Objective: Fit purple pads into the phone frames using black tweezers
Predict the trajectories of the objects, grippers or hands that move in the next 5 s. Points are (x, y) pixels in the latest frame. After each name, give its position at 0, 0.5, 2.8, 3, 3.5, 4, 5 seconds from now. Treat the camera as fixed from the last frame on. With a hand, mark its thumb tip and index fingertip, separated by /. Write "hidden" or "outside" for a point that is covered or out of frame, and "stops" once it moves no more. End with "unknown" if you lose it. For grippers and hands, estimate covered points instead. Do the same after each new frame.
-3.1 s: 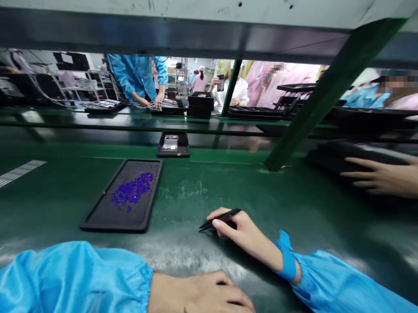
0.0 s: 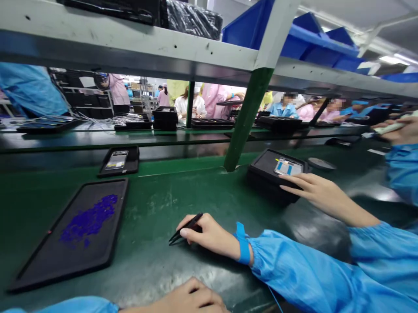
black tweezers: (186, 229) (149, 231) (163, 215) (162, 216) (168, 208) stops
right hand: (179, 231)/(176, 233) (140, 236)/(137, 231) (154, 216)/(156, 218) (153, 219)/(153, 219) (160, 209)/(161, 212) (159, 211)/(159, 214) (160, 209)/(159, 210)

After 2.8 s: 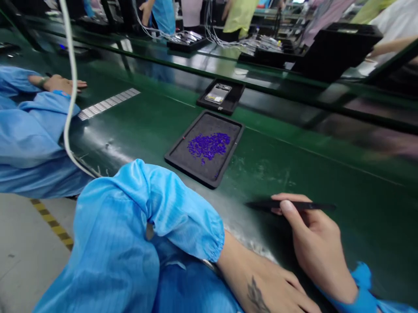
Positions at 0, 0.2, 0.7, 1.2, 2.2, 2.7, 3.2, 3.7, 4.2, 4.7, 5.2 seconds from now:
black tweezers: (291, 206) (289, 207) (300, 203) (299, 203) (302, 202) (301, 202) (298, 202) (298, 202) (298, 202) (300, 203) (305, 206)
right hand: (279, 199)/(271, 198) (276, 201)/(269, 197) (289, 196)/(279, 196) (285, 196)/(277, 197) (286, 195)/(277, 193) (286, 195)/(278, 192) (288, 197)/(278, 197) (289, 197)/(278, 196) (289, 197)/(278, 198) (291, 197)/(280, 198) (291, 203)/(279, 201)

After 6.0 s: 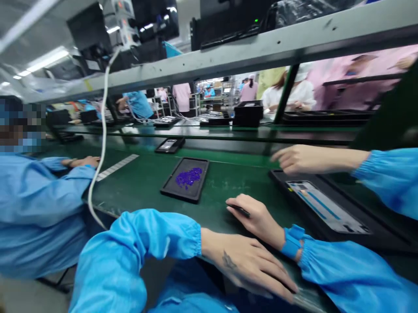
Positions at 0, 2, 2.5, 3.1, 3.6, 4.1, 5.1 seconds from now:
black tweezers: (238, 210) (248, 201) (242, 212) (235, 228) (231, 229) hidden hidden
black tray with a phone assembly: (170, 145) (168, 141) (194, 139) (307, 151) (348, 163) hidden hidden
black phone frame tray: (333, 210) (333, 210) (333, 210) (333, 210) (333, 210) (306, 211) (237, 210)
silver phone frame with blue strips: (327, 207) (327, 207) (327, 207) (327, 207) (327, 207) (315, 211) (236, 214)
left hand: (270, 298)/(288, 298) (159, 141)/(158, 143) (180, 141)/(180, 143) (271, 151)/(270, 150) (300, 178)/(287, 159) (325, 241)/(334, 237) (231, 253)/(245, 257)
right hand: (228, 207)/(225, 206) (235, 202)/(233, 200) (234, 211)/(232, 209) (226, 225)/(228, 222) (226, 226)/(225, 221) (217, 254)/(220, 256) (231, 210)/(227, 204)

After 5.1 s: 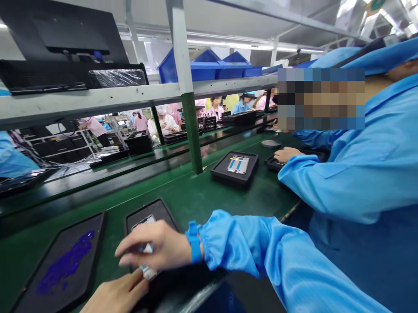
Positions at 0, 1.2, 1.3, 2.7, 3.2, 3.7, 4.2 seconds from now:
black tweezers: hidden (152, 210) (152, 210) (155, 216) (155, 215) (158, 219) (158, 221)
black phone frame tray: (152, 235) (160, 265) (157, 267) stops
silver phone frame with blue strips: (146, 243) (153, 266) (153, 271) stops
left hand: (143, 304)/(158, 289) outside outside outside (125, 304)/(125, 307) (72, 243)/(74, 241) (69, 250)/(71, 245)
right hand: (115, 261)/(111, 255) (142, 214)/(143, 214) (142, 214)/(142, 214) (146, 219)/(145, 220) (147, 218)/(146, 220) (150, 223)/(147, 224) (150, 224)/(147, 226)

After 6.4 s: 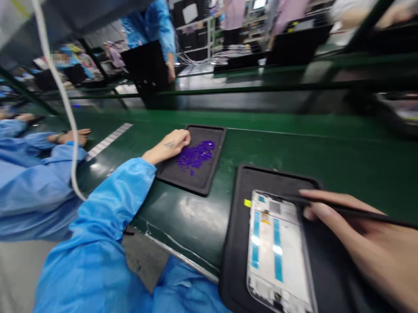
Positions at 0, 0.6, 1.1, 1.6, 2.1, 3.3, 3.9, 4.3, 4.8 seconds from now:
black tweezers: (340, 210) (371, 186) (333, 200) (313, 197) (314, 196) (314, 183) (303, 182) (308, 181) (310, 188)
silver phone frame with blue strips: (279, 252) (279, 252) (279, 252) (279, 252) (279, 252) (279, 252) (286, 263) (301, 268) (316, 271)
left hand: (187, 141)/(187, 145) (265, 195)/(268, 200) (259, 195)/(264, 200) (255, 199)/(267, 196) (253, 197)/(263, 195) (273, 221)/(270, 218) outside/(288, 292) outside/(292, 288) outside/(294, 279)
right hand: (312, 203)/(304, 200) (330, 173)/(321, 167) (294, 196)/(289, 191) (282, 197)/(276, 193) (281, 198)/(275, 192) (290, 185)/(289, 183) (284, 182)/(287, 184) (287, 182)/(289, 184) (282, 189)/(282, 190)

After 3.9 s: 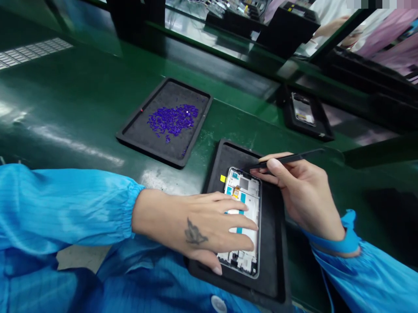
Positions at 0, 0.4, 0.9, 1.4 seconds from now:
silver phone frame with blue strips: (240, 222) (252, 225) (266, 228) (265, 229)
left hand: (227, 280)/(245, 246) (236, 295)/(249, 243) (250, 312)/(257, 239) outside/(256, 238)
right hand: (266, 158)/(265, 160) (268, 158)/(266, 160) (261, 165)/(258, 165) (260, 167)/(254, 168)

